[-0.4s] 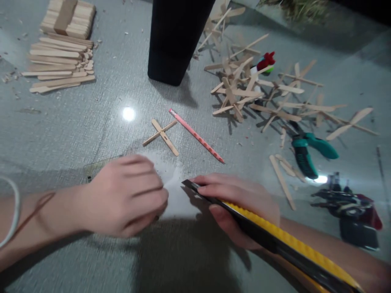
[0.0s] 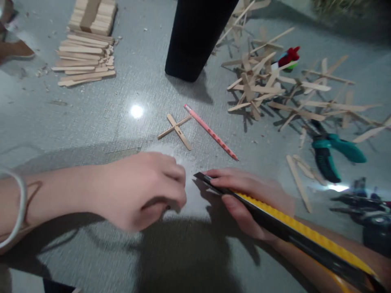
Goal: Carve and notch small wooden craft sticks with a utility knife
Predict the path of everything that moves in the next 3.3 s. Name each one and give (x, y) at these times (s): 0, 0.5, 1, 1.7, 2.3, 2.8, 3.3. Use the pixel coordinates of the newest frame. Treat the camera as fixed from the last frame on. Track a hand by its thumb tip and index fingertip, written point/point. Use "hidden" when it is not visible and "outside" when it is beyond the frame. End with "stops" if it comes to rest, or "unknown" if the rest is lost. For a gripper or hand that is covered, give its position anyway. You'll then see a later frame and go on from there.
yellow and black utility knife: (272, 221) (281, 228) (280, 226) (240, 215) (231, 214) (224, 215) (217, 215)
notched wooden craft stick: hidden hidden (169, 177) (178, 180) stops
left hand: (162, 199)/(174, 212) (174, 178)/(173, 171) (164, 184)/(185, 168) (174, 192)/(192, 169) (177, 192)/(191, 169) (174, 192)/(193, 169) (174, 192)/(194, 172)
right hand: (221, 194)/(211, 187) (221, 194)/(210, 188) (220, 194)/(207, 188) (201, 200)/(185, 191) (201, 199)/(185, 193) unknown

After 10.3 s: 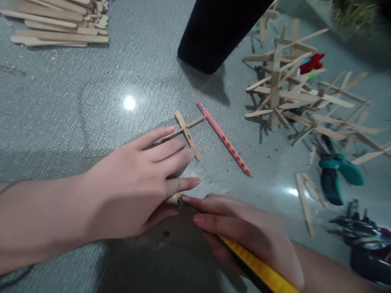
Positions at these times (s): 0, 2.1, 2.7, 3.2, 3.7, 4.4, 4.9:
yellow and black utility knife: (248, 260) (269, 272) (271, 240) outside (229, 246) (210, 238) (212, 229)
notched wooden craft stick: (177, 196) (177, 195) (183, 180) (179, 173) (181, 171) stops
left hand: (179, 208)/(195, 182) (175, 209)/(196, 181) (172, 189)/(172, 190) (162, 181)/(164, 182) (164, 185)/(174, 177) (168, 179)/(173, 174) (175, 182)/(175, 175)
right hand: (201, 234)/(182, 213) (213, 230)/(217, 246) (229, 202)/(217, 190) (384, 229)/(253, 176) (217, 246)/(208, 201) (206, 245)/(199, 192) (206, 249)/(217, 202)

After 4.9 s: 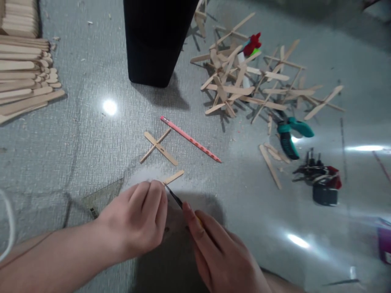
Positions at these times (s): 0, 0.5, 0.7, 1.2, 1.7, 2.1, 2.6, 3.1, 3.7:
yellow and black utility knife: (195, 221) (195, 218) (194, 217) (194, 221) (194, 218) (200, 219) (222, 203) (219, 192) (216, 202)
notched wooden craft stick: (166, 182) (167, 182) (167, 182) (168, 185) (169, 185) (172, 188) (170, 193) (181, 210) (182, 222)
left hand: (161, 195)/(161, 188) (160, 197)/(164, 187) (161, 198)/(165, 187) (160, 204)/(165, 191) (162, 199)/(165, 190) (160, 214)/(166, 207) (151, 205)/(158, 217) (177, 213)/(181, 208) (182, 230)/(182, 215)
right hand: (198, 235)/(191, 205) (193, 233)/(189, 202) (193, 231)/(190, 201) (194, 236)/(180, 207) (193, 230)/(187, 199) (199, 226)/(194, 199) (219, 216)/(209, 199) (204, 212)/(214, 174) (200, 222)/(208, 190)

